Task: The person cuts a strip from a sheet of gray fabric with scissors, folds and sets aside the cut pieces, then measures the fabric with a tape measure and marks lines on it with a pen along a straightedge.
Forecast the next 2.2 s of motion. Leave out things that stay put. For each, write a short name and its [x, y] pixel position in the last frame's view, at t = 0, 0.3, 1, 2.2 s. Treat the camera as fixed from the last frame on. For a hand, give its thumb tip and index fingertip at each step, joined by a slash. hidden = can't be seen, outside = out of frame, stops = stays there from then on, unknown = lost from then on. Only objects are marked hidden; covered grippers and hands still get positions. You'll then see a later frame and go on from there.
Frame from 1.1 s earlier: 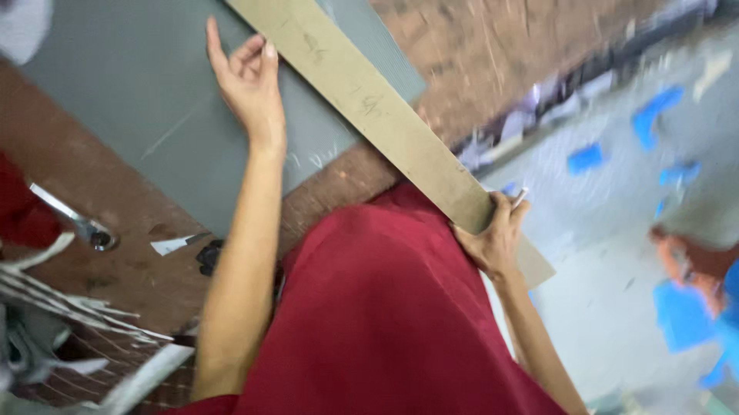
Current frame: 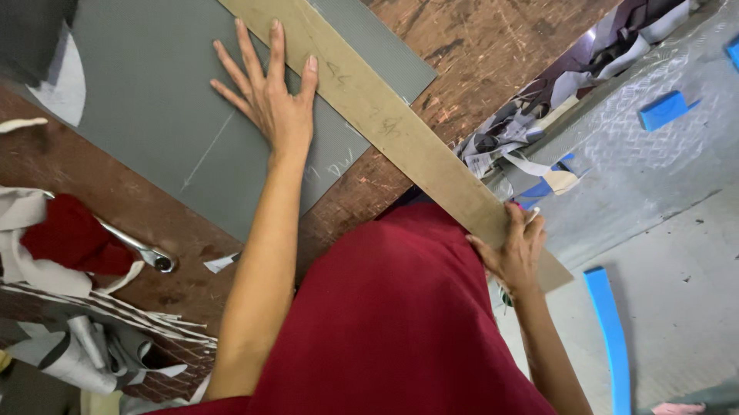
long tan straightedge: [390, 127] [389, 130] [370, 106] [388, 26]
white marking pen: [531, 217] [496, 149] hidden [677, 31]
left hand: [314, 62]/[277, 24] [317, 70]/[278, 25] [348, 105]/[280, 25] [320, 35]/[318, 2]
right hand: [470, 239]/[511, 202] [502, 162]/[501, 134] outside [572, 44]/[583, 51]

